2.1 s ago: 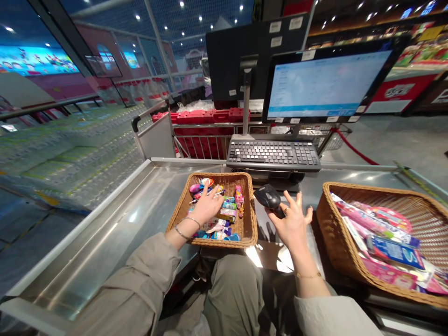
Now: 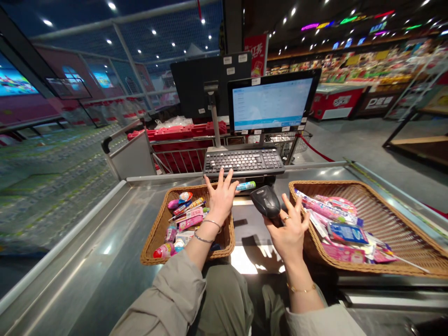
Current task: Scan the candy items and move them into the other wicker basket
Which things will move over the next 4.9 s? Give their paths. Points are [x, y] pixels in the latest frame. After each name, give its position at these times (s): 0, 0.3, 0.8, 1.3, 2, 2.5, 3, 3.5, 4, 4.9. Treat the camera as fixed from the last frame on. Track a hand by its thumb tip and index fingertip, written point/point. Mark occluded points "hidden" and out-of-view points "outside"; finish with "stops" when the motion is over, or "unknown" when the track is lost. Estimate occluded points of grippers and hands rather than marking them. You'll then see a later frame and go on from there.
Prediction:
black handheld barcode scanner: [266, 202] [267, 202] [266, 202] [267, 203] [265, 203] [269, 201] [289, 198] [312, 198] [338, 200] [385, 213]
blue and green candy tube: [245, 186] [245, 186] [245, 185] [245, 185] [244, 184] [246, 186] [256, 185] [272, 184] [289, 184] [316, 193]
right hand: [267, 215]/[269, 210] [267, 215]/[270, 210] [268, 216]/[270, 209] [268, 216]/[270, 210] [268, 217]/[268, 211] [270, 214]/[272, 209] [285, 211]/[290, 206] [300, 208]/[310, 206] [322, 207]/[335, 208] [362, 215]/[369, 221]

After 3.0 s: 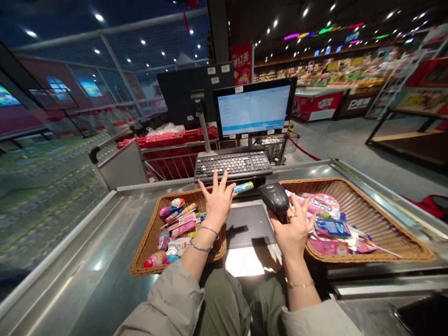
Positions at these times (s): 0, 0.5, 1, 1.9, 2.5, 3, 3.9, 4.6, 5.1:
black handheld barcode scanner: [274, 198] [295, 196] [318, 197] [359, 206] [338, 200] [264, 202] [247, 212] [249, 211] [240, 215]
blue and green candy tube: [243, 188] [258, 186] [273, 185] [299, 191] [317, 217] stops
left hand: [235, 193]/[236, 186] [250, 191]/[250, 184] [262, 190]/[262, 183] [285, 192]/[288, 186] [279, 191]/[282, 176] [206, 208]/[205, 197] [192, 218]/[191, 208] [188, 225]/[189, 216] [188, 225]/[192, 227]
right hand: [271, 211]/[276, 206] [285, 207]/[294, 204] [304, 204]/[316, 204] [339, 209]/[347, 215] [325, 207]/[335, 208] [268, 215]/[270, 205] [254, 223]/[254, 210] [254, 223]/[254, 214] [245, 226]/[245, 218]

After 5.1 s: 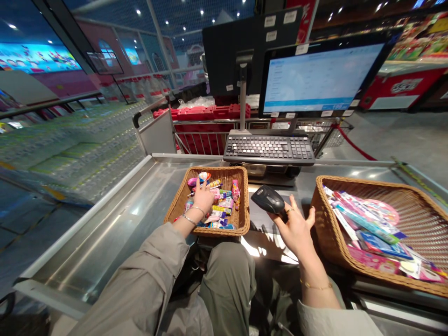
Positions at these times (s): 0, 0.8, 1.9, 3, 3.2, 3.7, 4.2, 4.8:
black handheld barcode scanner: [269, 200] [268, 200] [274, 198] [283, 195] stops
flat pink candy box: hidden [220, 207] [229, 185] [259, 178] [263, 178] stops
left hand: [212, 197]/[215, 199] [214, 212]/[218, 200] [221, 194]/[222, 179] [247, 187]/[249, 170] [250, 186]/[252, 170] stops
right hand: [274, 211]/[273, 204] [273, 211]/[273, 205] [278, 210]/[279, 201] [287, 211]/[290, 197] [289, 210]/[292, 197] [290, 211]/[293, 197] stops

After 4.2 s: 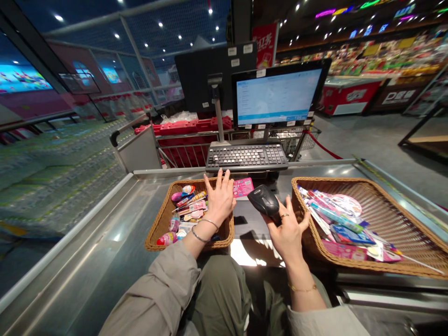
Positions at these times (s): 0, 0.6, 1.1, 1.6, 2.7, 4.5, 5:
black handheld barcode scanner: [264, 202] [264, 201] [264, 201] [263, 202] [275, 199] hidden [398, 224]
flat pink candy box: [242, 188] [243, 187] [243, 187] [243, 187] [253, 185] [301, 182] [336, 197]
left hand: [233, 196]/[234, 180] [233, 197]/[234, 180] [233, 197]/[233, 180] [233, 197]/[234, 180] [246, 195]/[245, 176] [294, 191]/[304, 169] [350, 196]/[351, 164]
right hand: [270, 216]/[271, 202] [271, 216]/[271, 202] [271, 217]/[271, 202] [271, 217]/[271, 203] [280, 215]/[282, 202] unknown

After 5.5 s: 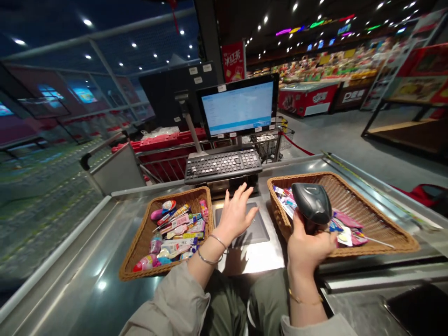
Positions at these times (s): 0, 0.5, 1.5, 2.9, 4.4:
black handheld barcode scanner: [288, 208] [243, 206] [218, 221] [219, 221] [226, 215]
white and pink candy packet: [176, 246] hidden hidden [180, 251] [206, 202]
left hand: [255, 207]/[254, 189] [199, 222]/[198, 205] [182, 249]/[179, 242] [178, 256]/[171, 249] [196, 212]/[192, 201]

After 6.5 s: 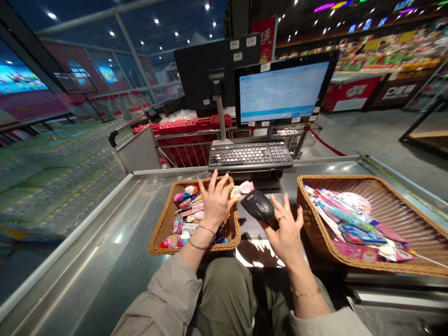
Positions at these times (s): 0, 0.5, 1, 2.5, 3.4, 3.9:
black handheld barcode scanner: [258, 206] [258, 206] [258, 206] [279, 202] [310, 200] [332, 201]
white and pink candy packet: [241, 190] [242, 190] [242, 190] [256, 189] [278, 183] [296, 180]
right hand: [263, 219]/[265, 210] [263, 220]/[264, 210] [263, 219]/[264, 210] [282, 218]/[285, 209] [303, 215]/[315, 202] [319, 214]/[343, 203]

